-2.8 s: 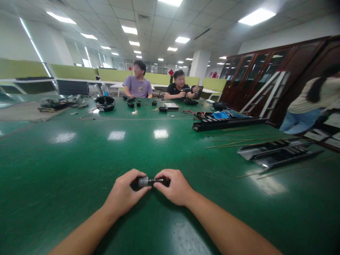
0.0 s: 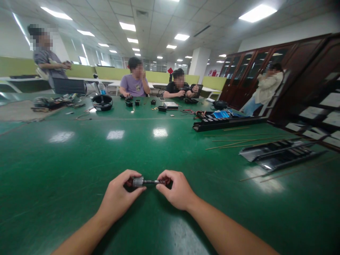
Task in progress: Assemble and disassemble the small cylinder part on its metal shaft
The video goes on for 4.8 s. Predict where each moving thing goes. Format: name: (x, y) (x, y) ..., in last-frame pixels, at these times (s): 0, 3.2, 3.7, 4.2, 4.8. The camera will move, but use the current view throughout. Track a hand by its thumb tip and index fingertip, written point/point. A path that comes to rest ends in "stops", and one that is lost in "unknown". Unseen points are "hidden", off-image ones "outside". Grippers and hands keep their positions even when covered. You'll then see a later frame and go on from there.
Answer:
small metal cylinder part with shaft: (144, 182) hidden hidden (90, 183) (149, 179)
right hand: (159, 186)/(157, 184) (154, 199)/(153, 192) (155, 200)/(153, 192) (154, 198)/(153, 192) (162, 186)/(158, 172)

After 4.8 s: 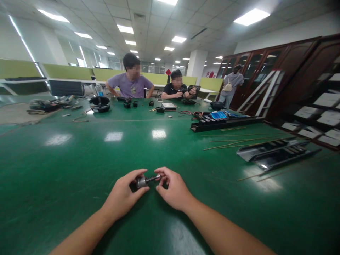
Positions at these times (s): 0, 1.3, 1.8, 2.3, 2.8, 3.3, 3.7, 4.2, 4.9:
left hand: (146, 187)/(147, 174) (148, 191)/(151, 182) (150, 190)/(151, 182) (149, 191)/(151, 183) (150, 191)/(150, 183) (148, 191)/(149, 183) (147, 190)/(149, 182) (148, 189)/(149, 181) (146, 189)/(148, 179)
right hand: (158, 188)/(154, 174) (155, 189)/(152, 185) (154, 189)/(152, 185) (153, 189)/(151, 186) (154, 189)/(151, 186) (155, 188)/(153, 187) (153, 188)/(153, 186) stops

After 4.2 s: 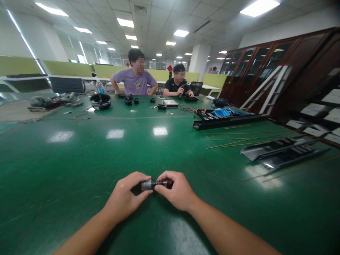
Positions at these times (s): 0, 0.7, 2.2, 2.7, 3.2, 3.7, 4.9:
left hand: (150, 190)/(151, 181) (149, 189)/(151, 179) (149, 187)/(149, 177) (148, 186)/(149, 175) stops
right hand: (157, 187)/(157, 185) (158, 186)/(158, 185) (159, 183)/(159, 182) (160, 182)/(160, 180) (161, 181)/(161, 180) (160, 181)/(160, 180) (164, 171)/(168, 181)

